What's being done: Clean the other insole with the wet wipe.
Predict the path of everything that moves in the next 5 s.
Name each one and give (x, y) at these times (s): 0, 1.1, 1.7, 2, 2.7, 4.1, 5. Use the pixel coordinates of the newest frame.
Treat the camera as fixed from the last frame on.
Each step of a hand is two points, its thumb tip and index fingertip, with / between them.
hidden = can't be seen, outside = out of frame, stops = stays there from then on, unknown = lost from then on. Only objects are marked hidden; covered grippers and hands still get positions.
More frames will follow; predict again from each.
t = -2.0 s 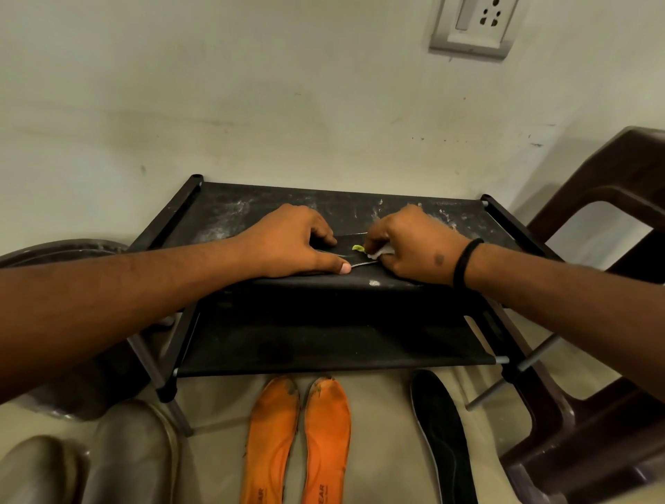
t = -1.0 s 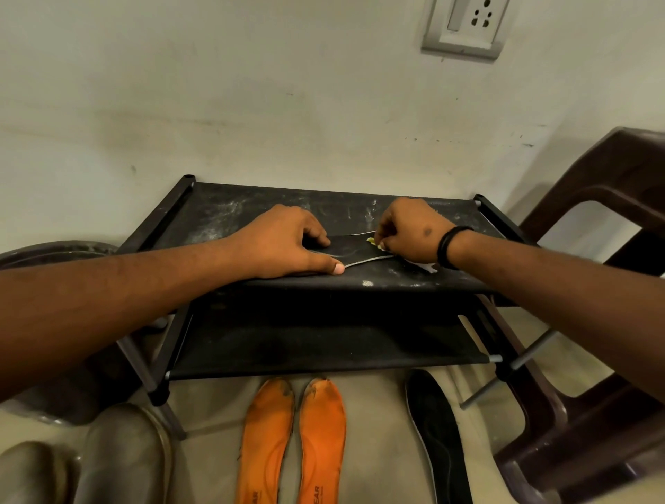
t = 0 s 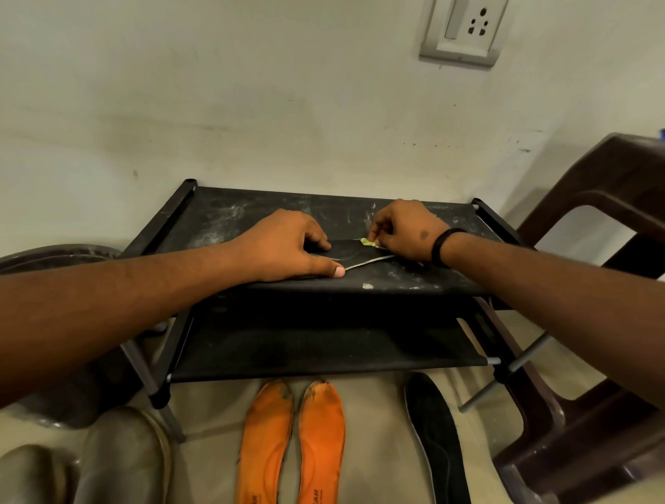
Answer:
white wet wipe with green patch: (387, 249) (375, 259) (384, 250) (362, 267) (402, 257) (383, 261) (388, 262)
right hand: (382, 237)/(371, 243) (374, 245)/(367, 251) (379, 239)/(374, 242) (359, 257)/(352, 263) (387, 245)/(383, 251) (359, 239)/(360, 244) (374, 251)/(377, 257)

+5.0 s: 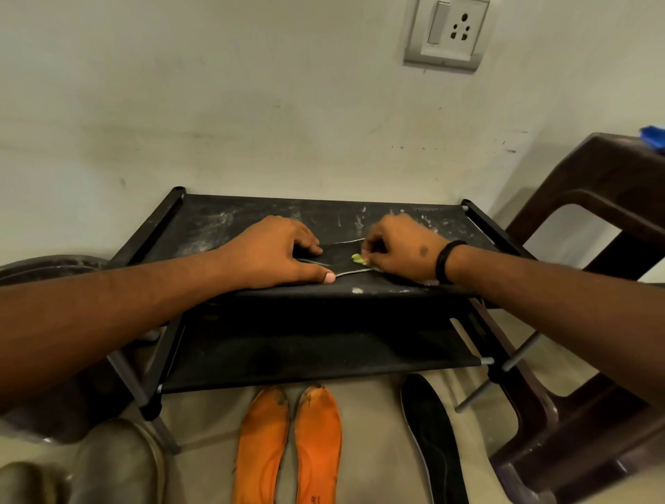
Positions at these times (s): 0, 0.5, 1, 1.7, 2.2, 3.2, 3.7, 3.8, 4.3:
white wet wipe with green patch: (378, 265) (379, 274) (368, 250) (397, 253) (412, 253) (383, 272) (382, 274) (390, 259) (370, 260)
right hand: (364, 254)/(367, 261) (362, 255)/(361, 263) (366, 240)/(363, 248) (389, 237)/(391, 247) (384, 235)/(384, 239) (359, 257)/(357, 265) (355, 251)/(354, 258) (361, 240)/(363, 245) (350, 247)/(347, 252)

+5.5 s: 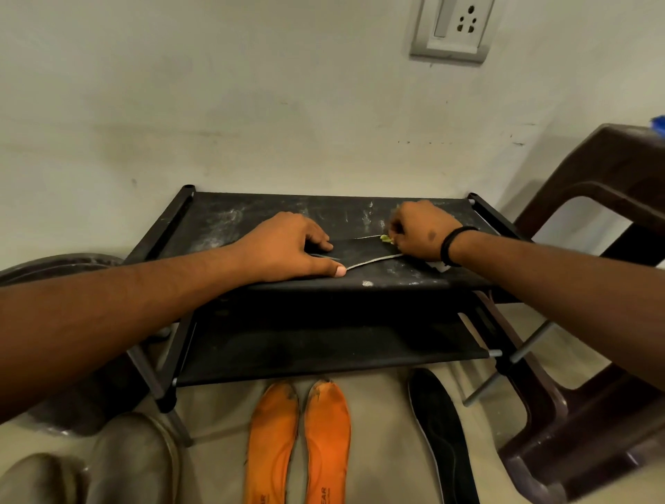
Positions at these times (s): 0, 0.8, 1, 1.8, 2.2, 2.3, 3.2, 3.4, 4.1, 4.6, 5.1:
black insole with white edge: (313, 258) (311, 257) (312, 257) (313, 255) (311, 257) (313, 256) (315, 253) (312, 257) (326, 149) (302, 219) (304, 223)
white wet wipe with green patch: (412, 254) (364, 264) (387, 256) (414, 254) (385, 249) (418, 250) (405, 258) (401, 241) (402, 195) (405, 213) (388, 239)
left hand: (346, 271)/(334, 250) (346, 270)/(336, 256) (342, 270)/(331, 251) (344, 267)/(334, 249) (343, 270)/(332, 250) (347, 271)/(332, 251) (349, 259)/(332, 256) (350, 245)/(337, 240) (315, 158)/(315, 167) (271, 170)/(265, 174) (271, 231)/(284, 184)
right hand: (391, 237)/(393, 245) (344, 243)/(347, 252) (360, 237)/(361, 244) (399, 237)/(403, 244) (379, 234)/(379, 241) (390, 230)/(393, 236) (374, 234)/(371, 238) (376, 213)/(371, 212) (386, 148)/(381, 155) (388, 170)/(383, 176) (366, 204)/(360, 211)

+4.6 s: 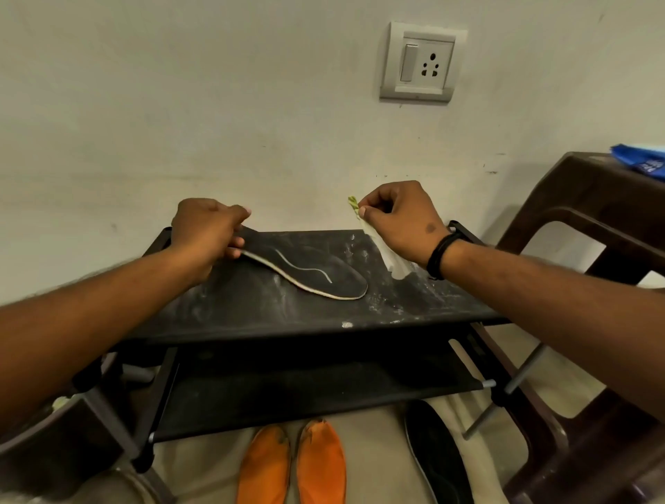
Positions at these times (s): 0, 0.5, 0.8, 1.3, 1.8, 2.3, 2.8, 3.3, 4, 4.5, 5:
black insole with white edge: (283, 257) (286, 260) (303, 250) (321, 283) (318, 285) stops
white wet wipe with green patch: (383, 247) (368, 274) (372, 265) (358, 283) (355, 282) (342, 291) (336, 284) (327, 296) (339, 274) (333, 279) (324, 285)
left hand: (250, 211)/(244, 215) (252, 271)/(265, 222) (313, 276)/(289, 242) (332, 301)/(315, 263) (332, 301)/(313, 270) (330, 303)/(310, 281) (318, 303)/(303, 285) (320, 302)/(301, 289) (321, 301)/(298, 286) stops
right hand: (364, 207)/(360, 213) (344, 240)/(340, 247) (349, 230)/(345, 234) (345, 268)/(338, 272) (343, 271)/(340, 274) (332, 279)/(330, 285) (328, 279)/(324, 282) (316, 285)/(311, 294) (328, 268)/(325, 276) (320, 272)/(319, 270) (316, 276)/(308, 283)

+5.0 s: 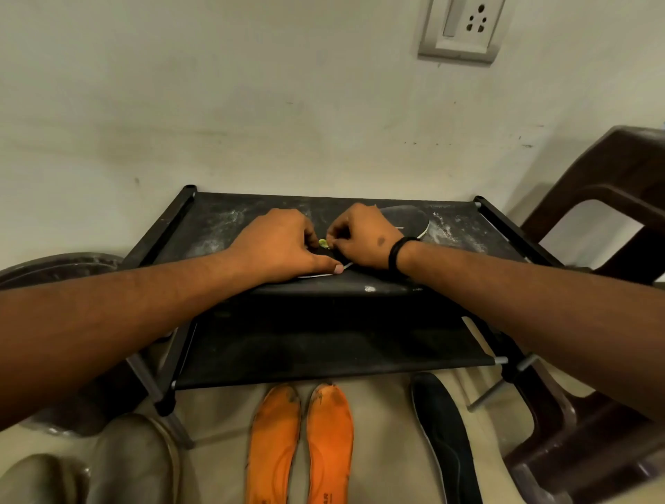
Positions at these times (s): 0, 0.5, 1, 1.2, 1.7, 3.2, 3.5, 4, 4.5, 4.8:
white wet wipe with green patch: (346, 251) (346, 257) (363, 246) (354, 258) (355, 263) (373, 271) (371, 271) (377, 270) (401, 262) (389, 273)
left hand: (345, 266)/(317, 252) (347, 266)/(316, 255) (346, 264)/(318, 251) (344, 265)/(318, 253) (345, 265)/(318, 248) (347, 264)/(320, 245) (345, 265)/(319, 247) (345, 265)/(310, 256) (345, 263)/(309, 258) (344, 267)/(328, 243)
right hand: (338, 242)/(330, 249) (340, 246)/(334, 252) (357, 235)/(351, 243) (346, 251)/(341, 259) (343, 253)/(343, 263) (357, 253)/(354, 261) (354, 256)/(355, 266) (366, 251)/(365, 262) (379, 242)/(378, 252) (370, 252)/(365, 262)

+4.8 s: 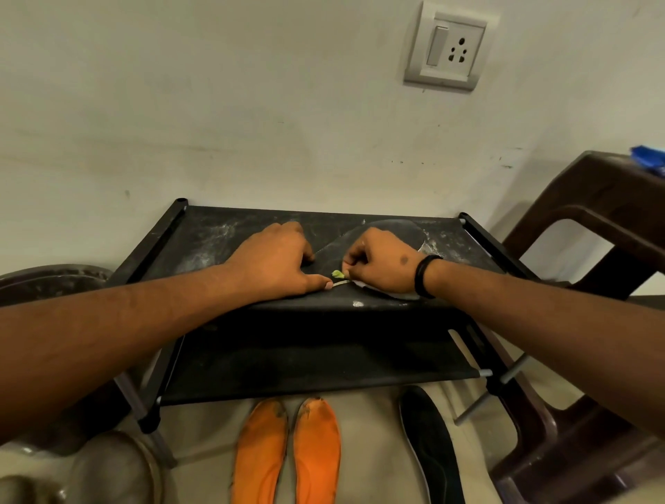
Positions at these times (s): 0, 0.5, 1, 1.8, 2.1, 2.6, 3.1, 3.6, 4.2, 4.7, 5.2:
white wet wipe with green patch: (376, 288) (394, 272) (392, 270) (379, 264) (380, 261) (368, 267) (397, 256) (401, 267) (387, 276) (404, 273) (405, 271)
left hand: (332, 282)/(317, 258) (332, 281)/(333, 266) (333, 280)/(320, 275) (334, 278)/(323, 272) (335, 275)/(321, 269) (336, 278)/(319, 274) (343, 274)/(316, 268) (355, 273)/(334, 260) (359, 280)/(343, 270) stops
right hand: (357, 268)/(353, 277) (373, 252)/(371, 262) (369, 248)/(365, 258) (355, 244)/(352, 251) (360, 237)/(360, 239) (341, 245)/(338, 252) (370, 227)/(368, 235) (387, 247)/(373, 251) (372, 263)/(367, 272) (381, 249)/(376, 251) (376, 253)/(370, 254)

